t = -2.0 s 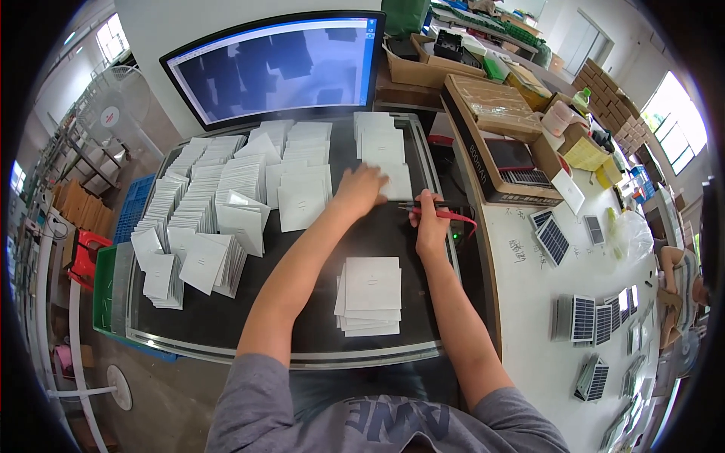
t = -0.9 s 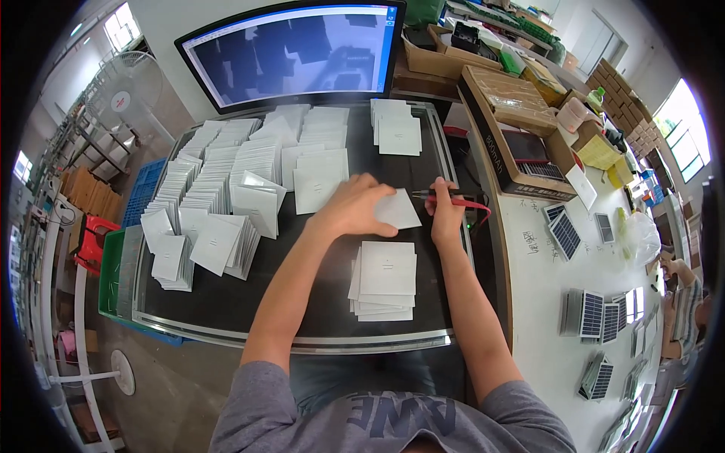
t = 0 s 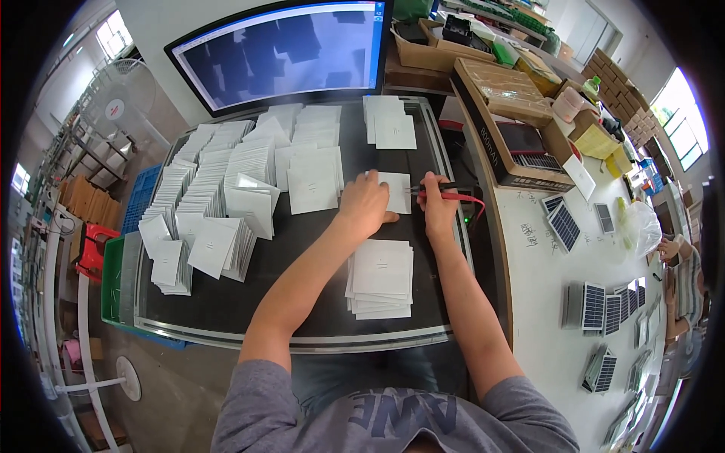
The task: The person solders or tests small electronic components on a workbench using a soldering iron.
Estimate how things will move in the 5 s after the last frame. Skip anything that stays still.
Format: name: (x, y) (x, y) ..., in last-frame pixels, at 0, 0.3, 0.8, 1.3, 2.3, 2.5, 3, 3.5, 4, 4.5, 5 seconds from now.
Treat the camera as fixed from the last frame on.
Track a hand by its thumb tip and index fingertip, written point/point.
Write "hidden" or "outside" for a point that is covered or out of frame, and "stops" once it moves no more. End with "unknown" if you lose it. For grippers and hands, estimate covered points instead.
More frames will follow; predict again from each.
red and black test probes: (439, 191) (433, 193) (422, 192) (438, 193) (441, 193) (439, 193) (436, 192) (424, 193) (439, 192) (440, 193) (423, 193)
small white-backed solar panel: (391, 193) (394, 203) (392, 204) (397, 225) (378, 259) (375, 272) (375, 272) (375, 272) hidden hidden hidden
small white-backed solar panel: (394, 131) (394, 131) (394, 131) (394, 131) (394, 131) (394, 131) (394, 185) (391, 205) (392, 258) (387, 267) (387, 267)
small white-backed solar panel: hidden hidden hidden hidden hidden hidden (387, 130) (387, 130) (387, 130) (397, 150) (390, 201)
left hand: (396, 218)/(380, 189) (394, 229)/(381, 200) (391, 226)/(390, 191) (382, 218)/(382, 190) (382, 234)/(374, 231) (388, 207)/(383, 186) (398, 210)/(382, 178) (383, 227)/(387, 190) (382, 274)/(387, 232) (393, 172)/(395, 146) (385, 229)/(383, 189)
right hand: (430, 173)/(423, 184) (420, 178)/(417, 189) (405, 182)/(405, 192) (434, 174)/(428, 184) (438, 174)/(431, 185) (435, 174)/(429, 186) (425, 175)/(420, 185) (406, 183)/(406, 193) (431, 174)/(425, 185) (431, 175)/(426, 186) (405, 182)/(404, 191)

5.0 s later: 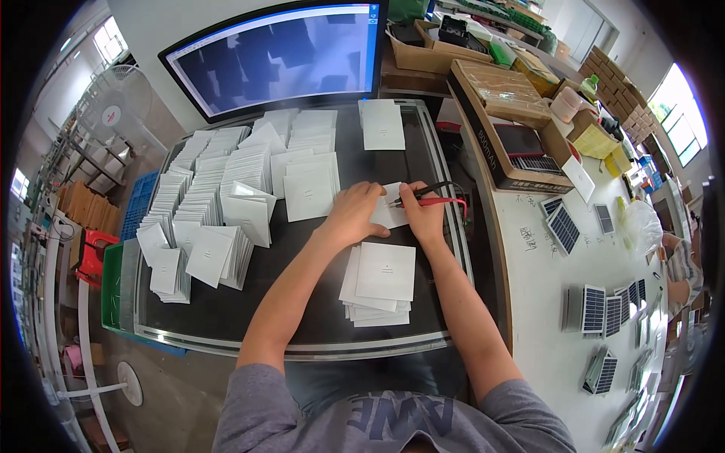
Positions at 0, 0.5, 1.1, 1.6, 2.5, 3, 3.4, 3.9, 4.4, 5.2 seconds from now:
red and black test probes: (421, 197) (417, 200) (433, 196) (433, 195) (420, 198) (438, 197) (434, 197) (428, 194) (426, 196) (433, 196)
small white-backed solar panel: (389, 206) (387, 208) (384, 277) (384, 277) (384, 277) hidden hidden hidden hidden hidden
small white-backed solar panel: (384, 133) (384, 133) (384, 133) (378, 184) (393, 207) (386, 274) (378, 276) (378, 276) (378, 276) hidden
small white-backed solar panel: hidden hidden hidden (387, 131) (387, 131) (387, 131) (386, 138) (392, 201) (392, 203) (383, 272)
left hand: (384, 233)/(381, 194) (383, 234)/(386, 194) (384, 248)/(386, 206) (392, 207)/(367, 182) (386, 229)/(390, 194) (377, 289)/(386, 244) (398, 164)/(377, 136) (389, 232)/(377, 204) (388, 231)/(390, 196) (400, 159)/(389, 128)
right hand: (403, 186)/(403, 196) (400, 190)/(400, 198) (425, 178)/(419, 189) (426, 177)/(420, 189) (405, 187)/(405, 197) (429, 178)/(424, 189) (425, 180)/(419, 192) (410, 182)/(410, 192) (413, 183)/(411, 193) (427, 178)/(421, 189)

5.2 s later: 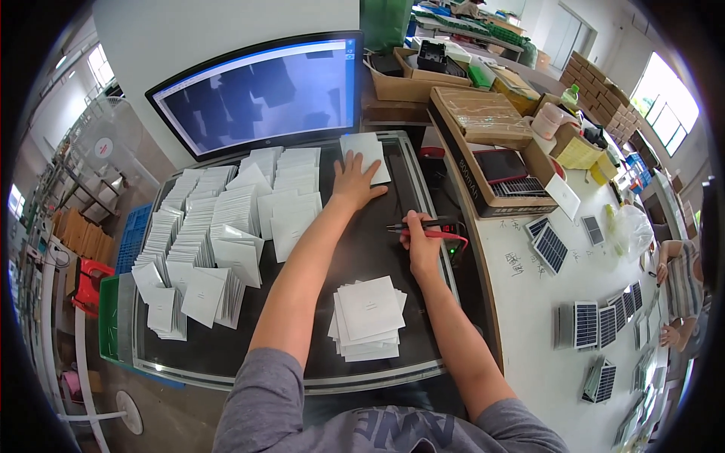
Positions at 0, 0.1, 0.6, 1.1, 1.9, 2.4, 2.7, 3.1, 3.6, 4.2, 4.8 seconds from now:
red and black test probes: (419, 229) (424, 229) (416, 229) (407, 231) (419, 231) (401, 283) (400, 328) (416, 313) (415, 304) (435, 279) (435, 286)
stack of small solar panels: (368, 319) (368, 319) (368, 319) (368, 319) (368, 319) (364, 336) (356, 371) (372, 327) (371, 324) (514, 383) (593, 387)
small white-backed solar panel: (369, 168) (378, 184) (381, 247) (380, 253) (380, 284) (376, 353) (371, 382) hidden hidden hidden hidden
left hand: (387, 193)/(375, 162) (390, 206)/(374, 179) (380, 261)/(366, 235) (372, 268)/(377, 229) (372, 302)/(373, 257) (367, 387)/(374, 359) (345, 387)/(363, 371) (362, 350)/(372, 307) (359, 349)/(375, 313) (517, 372)/(516, 368) (600, 373)/(573, 393)
right hand: (412, 212)/(407, 223) (414, 212)/(408, 223) (403, 215)/(400, 226) (392, 223)/(392, 235) (407, 214)/(401, 219) (366, 289)/(366, 293) (374, 324)/(375, 323) (400, 297)/(390, 299) (399, 287)/(386, 291) (435, 262)/(421, 263) (430, 267)/(417, 272)

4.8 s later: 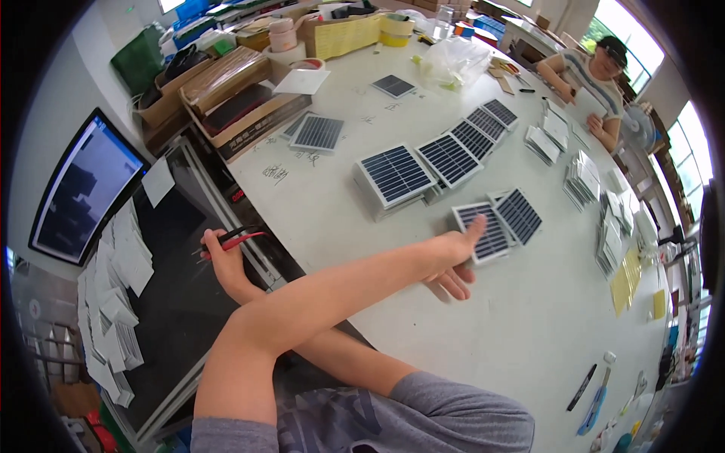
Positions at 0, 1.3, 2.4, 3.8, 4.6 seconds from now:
red and black test probes: (224, 242) (186, 225) (186, 227) (191, 212) (188, 215)
stack of small solar panels: (483, 232) hidden (464, 245) stops
small white-backed solar panel: hidden (141, 237) (166, 280) (189, 275) (198, 293)
left hand: (475, 212)/(470, 252) (154, 213)/(134, 211) (178, 276)/(158, 262) (198, 303)/(179, 274) (159, 235)/(149, 209)
right hand: (205, 232)/(202, 242) (174, 216)/(179, 227) (174, 219)/(180, 230) (177, 208)/(183, 218) (175, 207)/(180, 219)

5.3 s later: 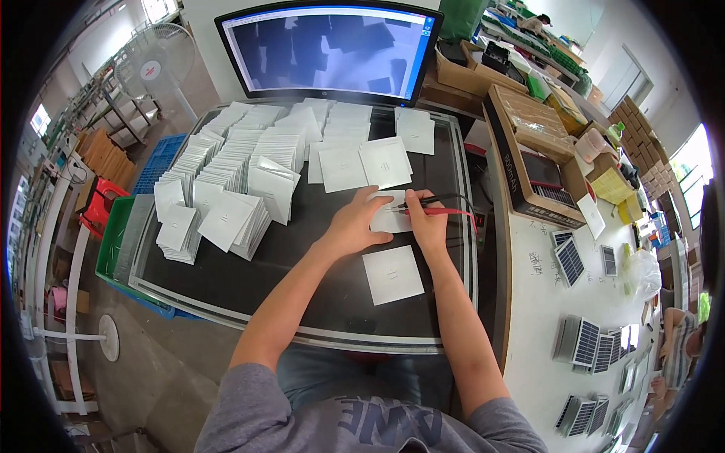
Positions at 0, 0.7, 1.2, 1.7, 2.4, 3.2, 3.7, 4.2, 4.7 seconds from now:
red and black test probes: (426, 206) (446, 204) (441, 204) (437, 205) (417, 209) (450, 203) (421, 206) (429, 206) (443, 202)
small white-backed solar panel: (391, 212) (398, 227) (394, 276) (394, 276) (394, 276) hidden hidden hidden hidden
small white-backed solar panel: (386, 163) (386, 163) (386, 163) (389, 210) (387, 211) (396, 277) (396, 277) (396, 277) hidden
small white-backed solar panel: hidden hidden hidden (385, 162) (385, 162) (403, 199) (390, 213) (395, 214) (399, 269)
left hand: (385, 239)/(388, 200) (396, 249)/(389, 207) (400, 216)/(389, 176) (377, 228)/(380, 211) (389, 238)/(383, 205) (392, 217)/(399, 199) (389, 242)/(387, 208) (390, 241)/(388, 200) (402, 240)/(395, 204)
right hand: (409, 194)/(407, 203) (436, 185)/(429, 196) (438, 185)/(429, 196) (429, 188)/(422, 199) (400, 197)/(403, 203) (448, 185)/(440, 194) (405, 195)/(406, 203) (410, 195)/(409, 203) (441, 184)/(434, 194)

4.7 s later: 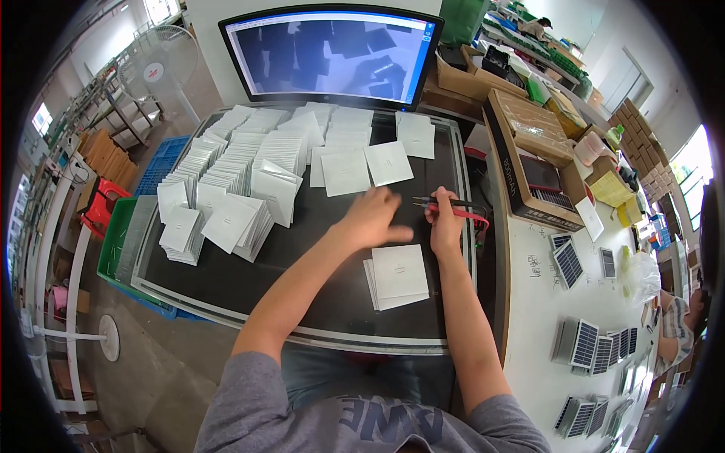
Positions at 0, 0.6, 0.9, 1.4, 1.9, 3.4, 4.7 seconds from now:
red and black test probes: (444, 205) (437, 208) (429, 207) (443, 207) (457, 207) (436, 205) (459, 206)
small white-backed solar panel: (389, 163) (403, 216) (399, 215) (403, 220) (402, 264) stops
small white-backed solar panel: (346, 172) (346, 172) (346, 172) (346, 172) (346, 172) (404, 211) (398, 208)
left hand: (403, 242)/(396, 207) (391, 228)/(392, 216) (399, 238)/(394, 206) (406, 240)/(398, 193) (402, 268)/(412, 230) (393, 233)/(390, 208) (400, 201)/(390, 190)
right hand: (442, 188)/(435, 197) (424, 192)/(420, 203) (415, 194)/(414, 206) (432, 192)/(427, 202) (460, 190)/(451, 196) (423, 192)/(421, 203) (459, 187)/(453, 195)

